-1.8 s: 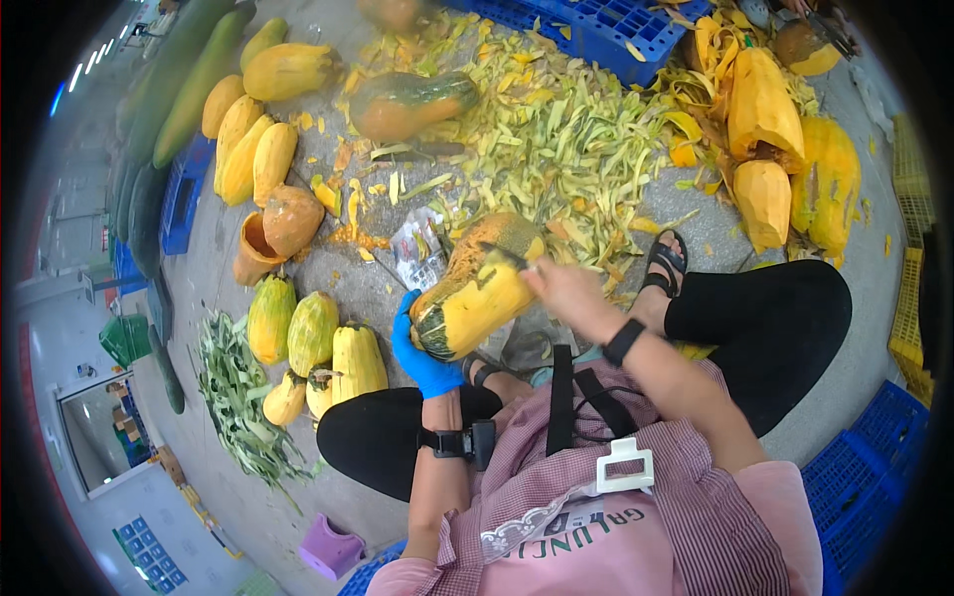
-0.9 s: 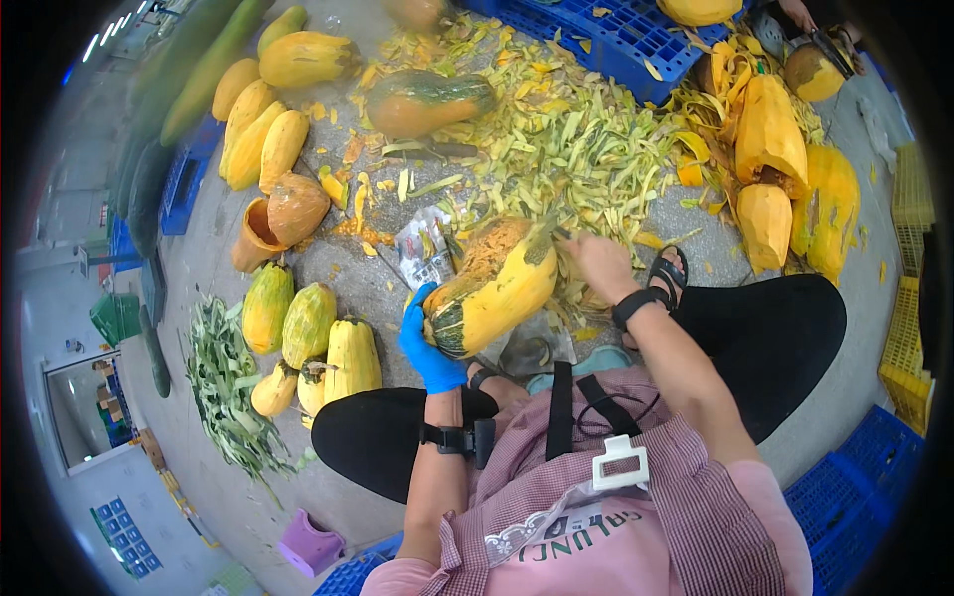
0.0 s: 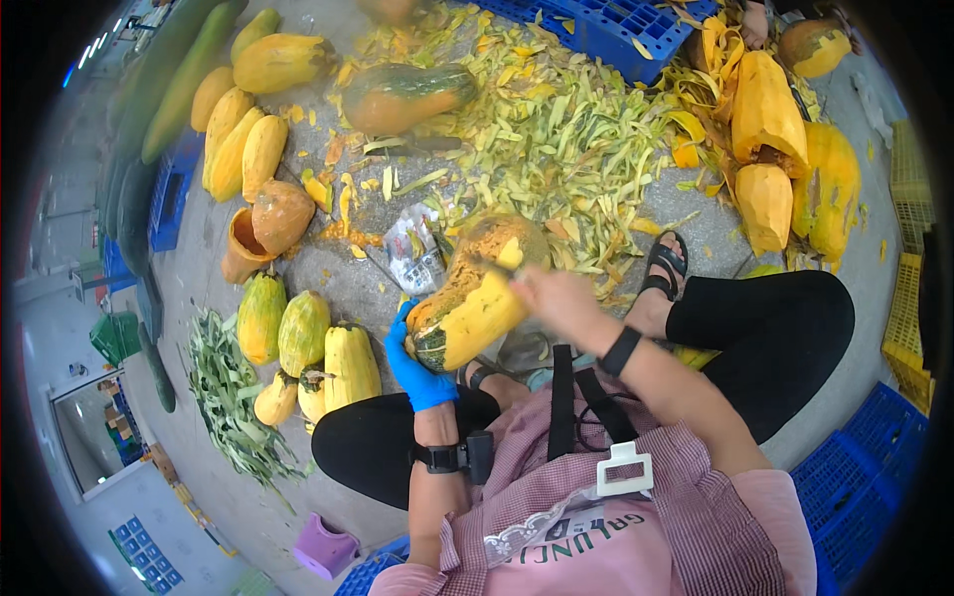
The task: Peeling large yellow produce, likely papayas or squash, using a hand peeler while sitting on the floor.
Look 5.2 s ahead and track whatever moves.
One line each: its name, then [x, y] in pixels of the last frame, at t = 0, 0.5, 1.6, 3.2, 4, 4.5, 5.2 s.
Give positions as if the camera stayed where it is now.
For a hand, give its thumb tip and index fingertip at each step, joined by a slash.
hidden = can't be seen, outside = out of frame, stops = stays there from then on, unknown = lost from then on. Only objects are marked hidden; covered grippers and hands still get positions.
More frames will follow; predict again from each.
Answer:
large partly peeled yellow squash: [477, 295] [470, 291] [456, 295] [445, 313] [436, 312] [445, 308] [436, 305]
metal hand peeler: [496, 268] [506, 255] [494, 256] [488, 264] [483, 253] [535, 228] [460, 295]
left hand: [400, 319]/[414, 295] [390, 319]/[404, 294] [377, 333]/[389, 310] [360, 362]/[376, 341] [349, 371]/[375, 349] [354, 362]/[377, 340] [354, 364]/[377, 341]
right hand: [518, 281]/[533, 279] [528, 272]/[543, 269] [515, 269]/[529, 266] [516, 271]/[527, 277] [510, 264]/[522, 265] [539, 241]/[553, 247] [493, 304]/[503, 300]

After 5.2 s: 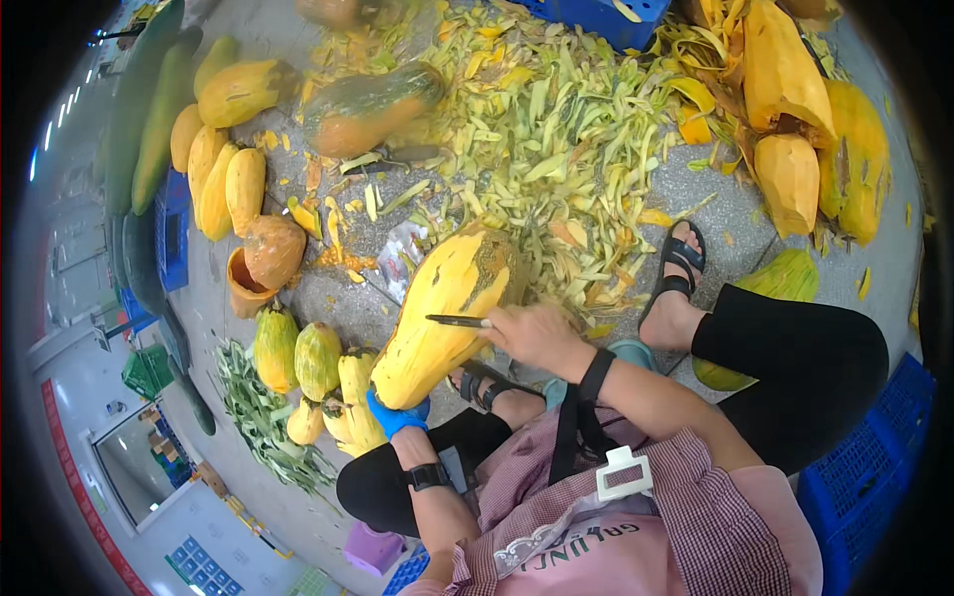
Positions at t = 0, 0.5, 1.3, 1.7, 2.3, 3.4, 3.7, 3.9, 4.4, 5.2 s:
large partly peeled yellow squash: [446, 314] [439, 318] [442, 328] [449, 327] [459, 319] [488, 298] [481, 296] [487, 291] [476, 297] [463, 307]
metal hand peeler: [459, 320] [466, 266] [495, 241] [501, 238] [471, 277] [566, 214] [497, 285] [590, 208] [558, 222] [517, 245]
left hand: [372, 385]/[391, 358] [370, 392]/[387, 367] [366, 398]/[386, 374] [360, 395]/[376, 370] [371, 360]/[385, 338] [398, 324]/[410, 303] [393, 326]/[406, 306] [398, 325]/[409, 304] [381, 332]/[394, 309] [372, 349]/[381, 330]
right hand: [494, 326]/[505, 319] [496, 276]/[511, 277] [516, 253]/[527, 262] [524, 246]/[537, 259] [499, 294]/[517, 291] [579, 234]/[594, 237] [519, 309]/[534, 303] [604, 220]/[615, 226] [571, 231]/[587, 235] [543, 253]/[557, 260]

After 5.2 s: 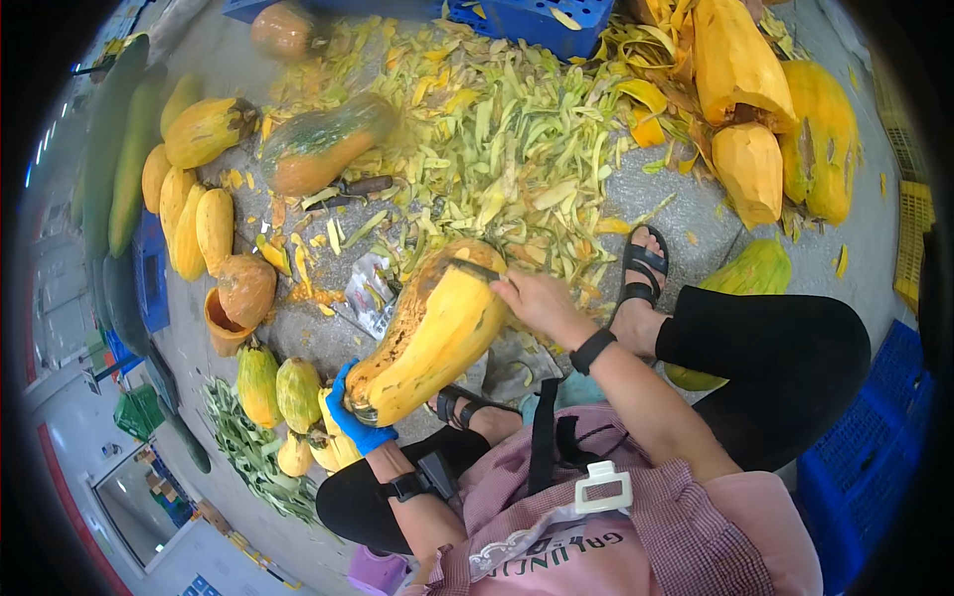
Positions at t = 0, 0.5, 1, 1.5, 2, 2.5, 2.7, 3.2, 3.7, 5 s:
large partly peeled yellow squash: [429, 334] [424, 338] [433, 341] [436, 339] [444, 323] [463, 317] [461, 321] [464, 317] [453, 319] [461, 322]
metal hand peeler: [475, 270] [469, 271] [500, 251] [499, 248] [440, 328] [502, 266] [494, 271] [476, 291] [420, 346] [452, 331]
left hand: [345, 382]/[354, 363] [337, 393]/[349, 372] [340, 395]/[350, 377] [342, 381]/[355, 364] [367, 358]/[375, 341] [382, 332]/[388, 322] [384, 328]/[390, 317] [379, 325]/[386, 314] [369, 343]/[377, 332] [387, 332]/[394, 319]
right hand: [501, 276]/[517, 279] [493, 281]/[505, 284] [516, 260]/[528, 262] [521, 256]/[537, 260] [468, 351]/[488, 341] [527, 278]/[544, 274] [526, 291]/[541, 287] [510, 322]/[528, 320] [450, 361]/[478, 351] [480, 351]/[497, 348]

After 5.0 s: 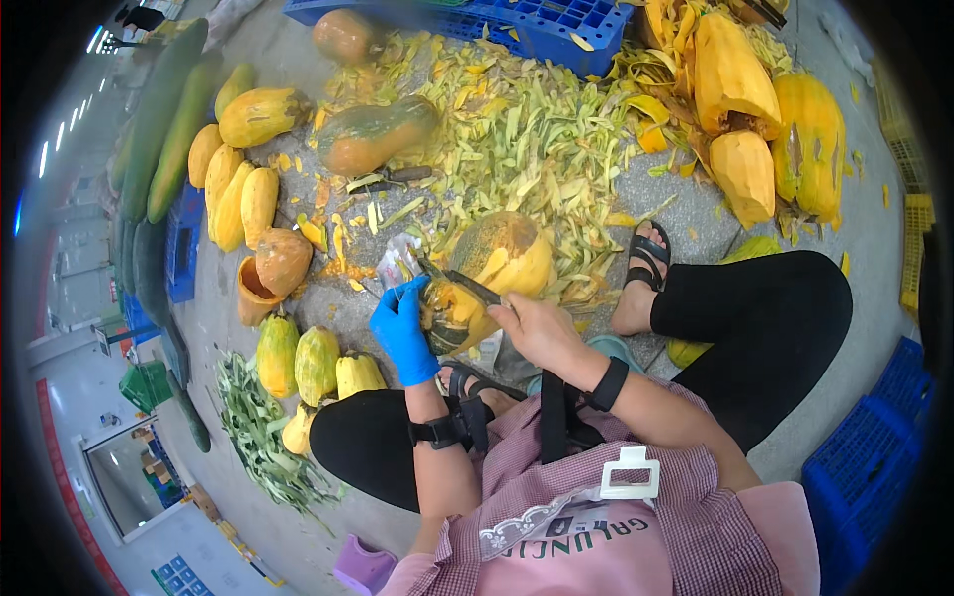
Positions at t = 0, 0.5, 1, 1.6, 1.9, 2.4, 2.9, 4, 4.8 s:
large partly peeled yellow squash: [483, 282] [477, 285] [479, 284] [496, 264] [515, 238] [492, 269] [444, 301] [459, 282] [461, 279]
metal hand peeler: [474, 288] [501, 253] [541, 232] [530, 210] [566, 208] [538, 229] [464, 250] [458, 290] [463, 288]
left hand: [417, 283]/[424, 275] [408, 290]/[417, 280] [405, 301]/[413, 292] [463, 267]/[444, 272] [499, 211]/[453, 192] [479, 301]/[442, 280] [384, 331]/[372, 321] [393, 318]/[391, 319] [420, 320]/[392, 319]
right hand: [498, 306]/[513, 310] [526, 266]/[541, 265] [562, 247]/[567, 248] [548, 222]/[558, 223] [568, 220]/[570, 234] [538, 228]/[546, 256] [488, 267]/[498, 266] [483, 301]/[496, 296] [484, 284]/[500, 284]

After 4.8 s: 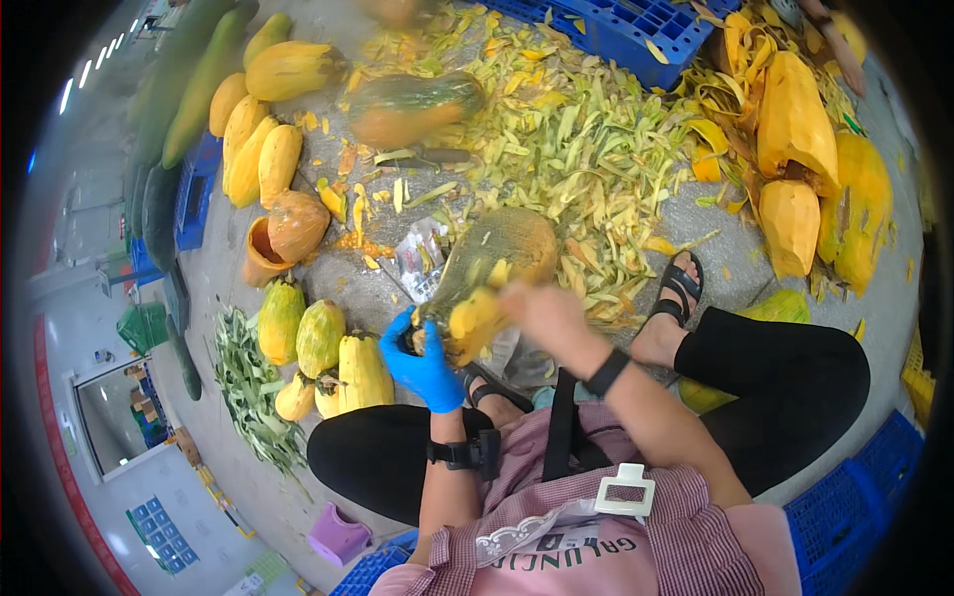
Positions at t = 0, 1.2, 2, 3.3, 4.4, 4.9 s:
large partly peeled yellow squash: [486, 283] [498, 284] [499, 279] [499, 274] [492, 236] [499, 243]
metal hand peeler: [486, 294] [504, 277] [559, 218] [524, 220] hidden hidden
left hand: [436, 321]/[407, 315] [479, 338]/[434, 325] [477, 328]/[433, 315] [521, 333]/[471, 324] [491, 236]/[428, 217] [500, 257]/[439, 235]
right hand: [509, 294]/[525, 294] [525, 291]/[544, 290] [568, 225]/[583, 229] [546, 236]/[562, 233] unknown

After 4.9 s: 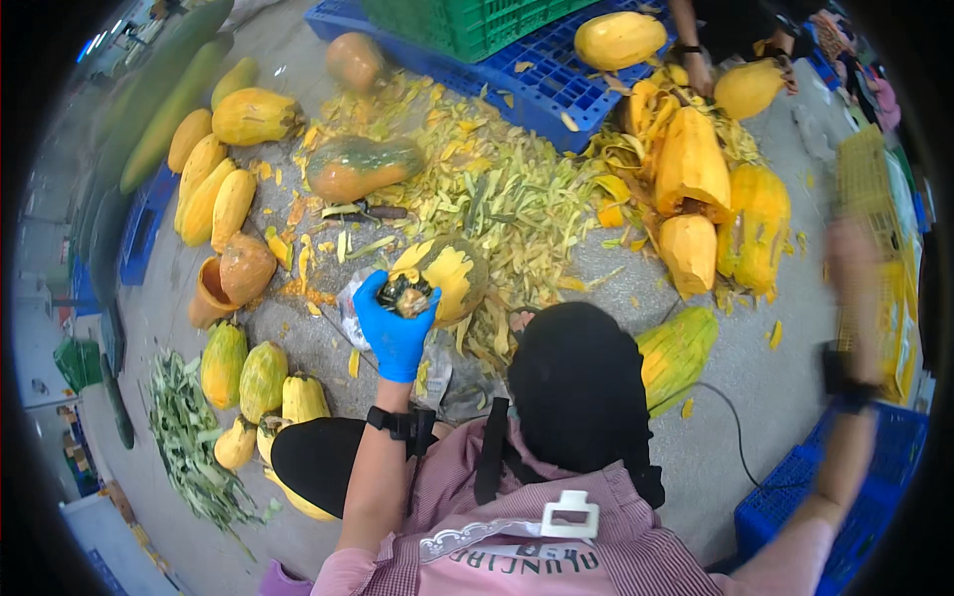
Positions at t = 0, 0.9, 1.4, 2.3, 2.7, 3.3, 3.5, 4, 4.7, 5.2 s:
large partly peeled yellow squash: [437, 280] [425, 304] [434, 310] [434, 312] [426, 328] [430, 320] [425, 320] [423, 322] [416, 321] hidden
metal hand peeler: hidden [444, 256] [484, 246] [474, 270] [444, 283] [497, 277] [439, 305] [455, 301] [441, 288] [454, 272]
left hand: [438, 292]/[386, 273] [439, 345]/[375, 334] [450, 374]/[394, 354] [436, 383]/[390, 359] [417, 407]/[377, 381] [412, 390]/[375, 368] [407, 389]/[369, 368] [406, 393]/[370, 374] [381, 378]/[348, 361] unknown
right hand: [786, 227]/[772, 237] [465, 281]/[477, 279] [497, 253]/[509, 250] [487, 279]/[500, 280] [470, 283]/[484, 289] [510, 282]/[520, 284] [471, 315]/[485, 313] [477, 308]/[489, 308] [465, 296]/[480, 300] [474, 280]/[484, 284]

